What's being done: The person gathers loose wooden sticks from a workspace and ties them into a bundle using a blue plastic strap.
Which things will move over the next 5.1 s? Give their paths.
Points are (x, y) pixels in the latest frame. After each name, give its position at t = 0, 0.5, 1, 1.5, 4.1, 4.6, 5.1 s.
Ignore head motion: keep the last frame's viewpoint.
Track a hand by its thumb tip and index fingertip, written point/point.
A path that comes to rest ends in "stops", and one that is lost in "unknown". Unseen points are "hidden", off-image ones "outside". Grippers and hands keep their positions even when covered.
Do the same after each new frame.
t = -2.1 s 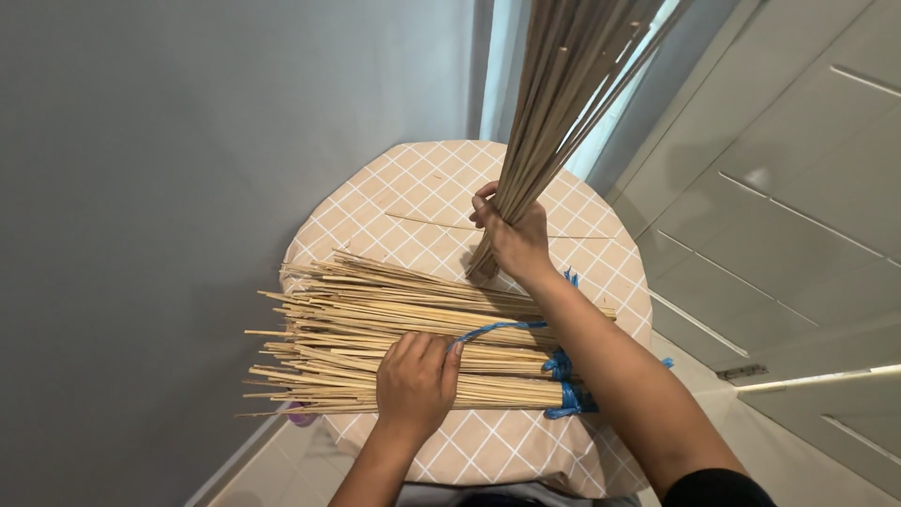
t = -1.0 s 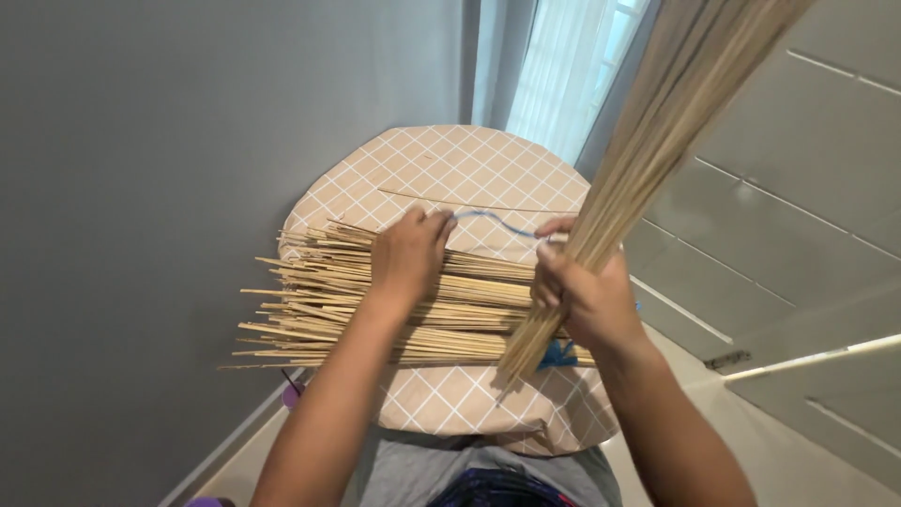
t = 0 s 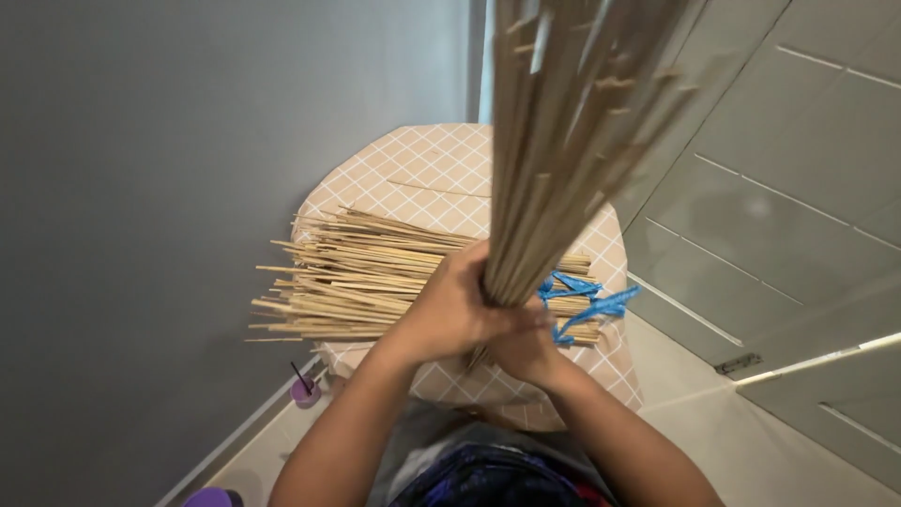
bundle of thin wooden sticks: (549, 183) (498, 195) (521, 176) (528, 178) hidden (499, 230) (487, 195)
left hand: (546, 333)/(537, 254) (499, 345)/(481, 252) (514, 289)/(519, 278) (505, 301)/(504, 296) unknown
right hand: (474, 285)/(482, 277) (454, 316)/(460, 308) (469, 324)/(474, 313) (471, 325)/(477, 312) unknown

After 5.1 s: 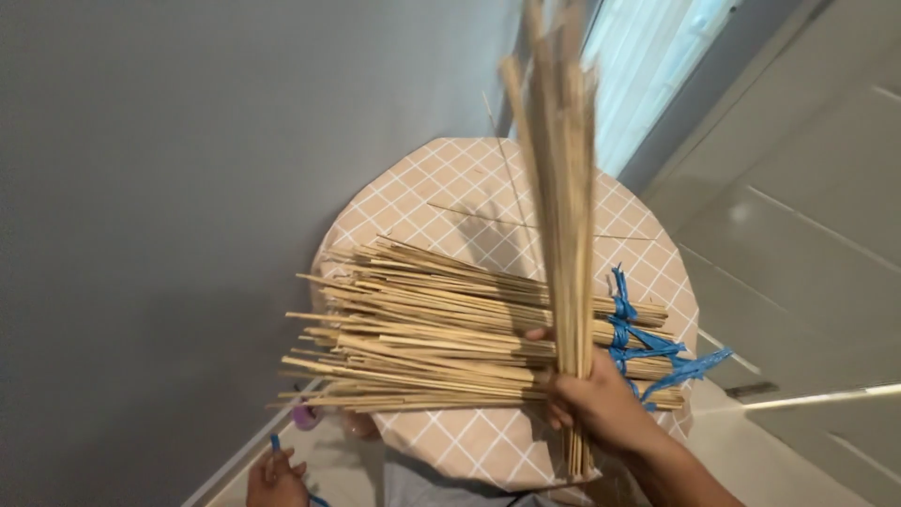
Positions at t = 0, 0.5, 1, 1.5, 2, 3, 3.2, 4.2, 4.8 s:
bundle of thin wooden sticks: (567, 253) (714, 257) (655, 282) (659, 275) (634, 291) (664, 270) (628, 270) (510, 350) (469, 450)
blue plastic strap: (282, 462) (364, 457) (501, 470) (563, 452) (538, 449) (662, 476) (669, 450) outside outside
left hand: (264, 460)/(262, 461) (352, 436)/(343, 411) (514, 429)/(525, 427) (560, 469)/(563, 433) (572, 463)/(571, 474) outside/(678, 503) (697, 474)/(696, 501) outside (610, 464)/(602, 463)
right hand: (536, 384)/(526, 343) (564, 408)/(569, 403) (550, 428)/(556, 445) (559, 428)/(555, 429) (541, 427)/(544, 449) (537, 423)/(534, 392) (541, 415)/(539, 380) (700, 405)/(694, 375) (687, 426)/(676, 402)

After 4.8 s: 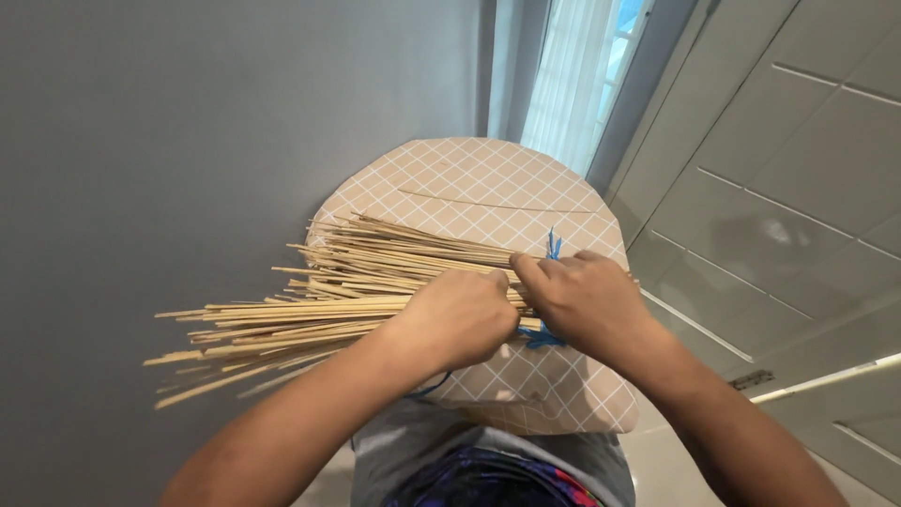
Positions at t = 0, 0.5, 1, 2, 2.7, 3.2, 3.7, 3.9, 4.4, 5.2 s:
bundle of thin wooden sticks: (394, 317) (426, 291) (416, 310) (476, 402) (461, 383) (457, 380) (449, 332) (457, 338) (432, 327) (351, 339)
blue plastic strap: (439, 383) (508, 289) (506, 378) (518, 282) (515, 279) (519, 273) (553, 365) (529, 350) (530, 318) (541, 331)
left hand: (495, 322)/(494, 327) (501, 300)/(503, 293) (494, 313)/(510, 294) (535, 402)/(556, 388) (533, 390)/(517, 350) (511, 390)/(525, 365) (514, 329)/(503, 316) (523, 316)/(525, 297) (513, 288)/(497, 317) (518, 346)/(497, 315)
right hand: (537, 284)/(526, 268) (549, 328)/(555, 295) (552, 300)/(549, 297) (543, 311)/(542, 335) (531, 327)/(523, 337) (525, 322)/(535, 320) (577, 291)/(566, 260) (534, 297)/(533, 295) (523, 328)/(531, 293) (576, 325)/(563, 314)

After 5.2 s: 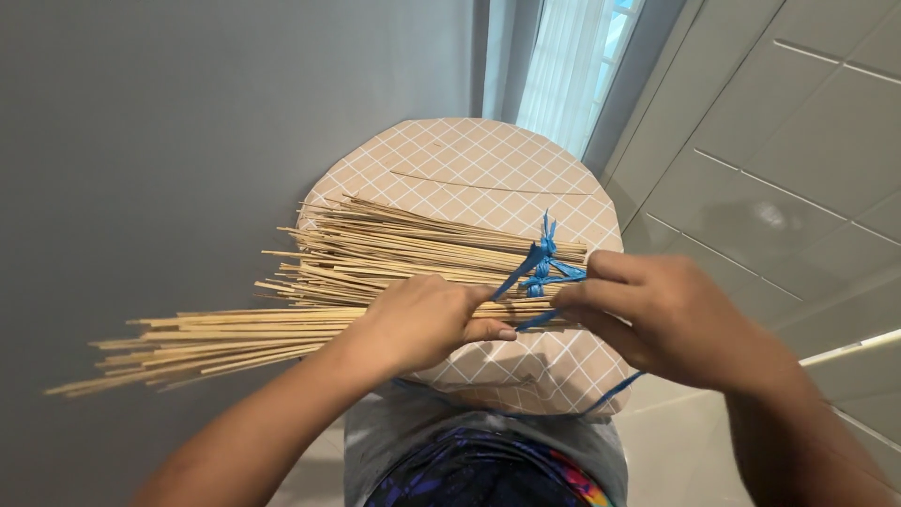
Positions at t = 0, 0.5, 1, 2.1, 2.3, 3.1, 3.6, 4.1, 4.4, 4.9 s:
bundle of thin wooden sticks: (345, 327) (337, 321) (341, 314) (339, 322) (336, 321) (353, 323) (382, 323) (394, 314) (386, 314) (416, 318)
blue plastic strap: (538, 318) (527, 293) (527, 298) (545, 312) (521, 293) (516, 293) (529, 288) (548, 309) (534, 269) (514, 260)
left hand: (514, 334)/(493, 303) (508, 308)/(494, 276) (501, 310)/(493, 277) (516, 362)/(513, 304) (514, 362)/(513, 305) (521, 352)/(509, 305) (529, 339)/(536, 293) (516, 298)/(519, 265) (513, 297)/(509, 268) (530, 311)/(536, 244)
right hand: (573, 312)/(560, 302) (518, 267)/(512, 254) (524, 243)/(510, 239) (543, 181)/(518, 196) (570, 163)/(537, 187) (611, 164)/(580, 186) (651, 215)/(616, 147) (613, 278)/(549, 243) (542, 288)/(526, 308) (539, 295)/(534, 324)

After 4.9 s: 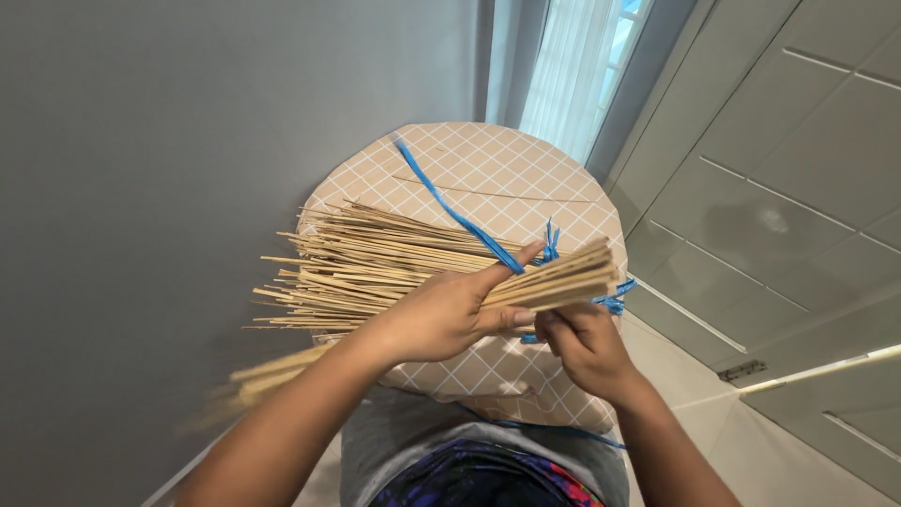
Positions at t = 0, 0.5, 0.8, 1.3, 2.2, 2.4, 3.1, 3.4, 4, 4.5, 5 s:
bundle of thin wooden sticks: (415, 331) (380, 329) (363, 330) (414, 326) (336, 298) (340, 304) (379, 290) (418, 305) (380, 288) (348, 300) (421, 316)
blue plastic strap: (517, 270) (520, 276) (540, 295) (583, 334) (535, 301) (530, 302) (561, 375) (558, 332) (562, 360) (507, 259) (541, 350)
left hand: (533, 325)/(540, 255) (527, 320)/(512, 276) (537, 342)/(523, 300) (565, 381)/(554, 345) (497, 305)/(493, 303) (497, 317)/(504, 307) (521, 352)/(538, 338) (536, 337)/(537, 306) (515, 335)/(514, 335) (462, 267)/(464, 267) (505, 323)/(510, 314)
right hand: (542, 306)/(536, 335) (551, 351)/(547, 334) (583, 334)/(587, 345) (579, 285)/(582, 285) (539, 334)/(532, 334) (548, 315)/(545, 316) (553, 350)/(577, 354) (566, 332)/(556, 349) (585, 310)/(579, 309) (524, 324)/(522, 322) (551, 294)/(548, 304)

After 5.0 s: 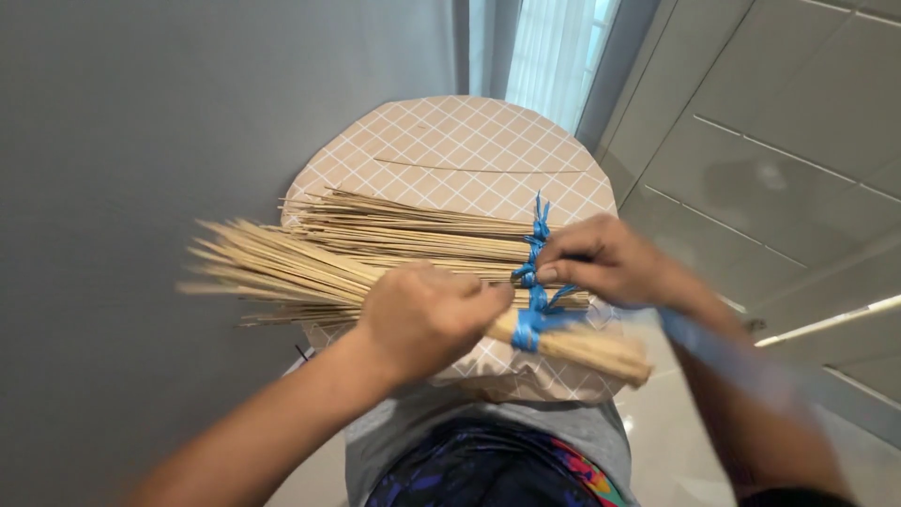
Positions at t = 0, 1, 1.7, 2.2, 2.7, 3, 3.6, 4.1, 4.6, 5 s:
bundle of thin wooden sticks: (401, 303) (385, 249) (427, 269) (318, 256) (316, 335) (378, 368) (416, 295) (434, 294) (436, 295) (433, 308)
blue plastic strap: (528, 330) (537, 266) (546, 289) (507, 216) (507, 280) (514, 260) (467, 187) (468, 186) (474, 183) (466, 188)
left hand: (490, 304)/(494, 295) (477, 234)/(479, 244) (493, 264)/(499, 259) (448, 220)/(450, 215) (490, 299)/(477, 271) (504, 277)/(495, 255) (475, 212)/(468, 179) (458, 187)/(465, 180) (472, 198)/(467, 186) (471, 201)/(468, 191)
right hand: (537, 271)/(534, 282) (575, 264)/(556, 259) (571, 267)/(551, 263) (537, 264)/(546, 284) (522, 275)/(521, 274) (513, 234)/(518, 244) (473, 175)/(469, 189) (467, 164)/(462, 176) stops

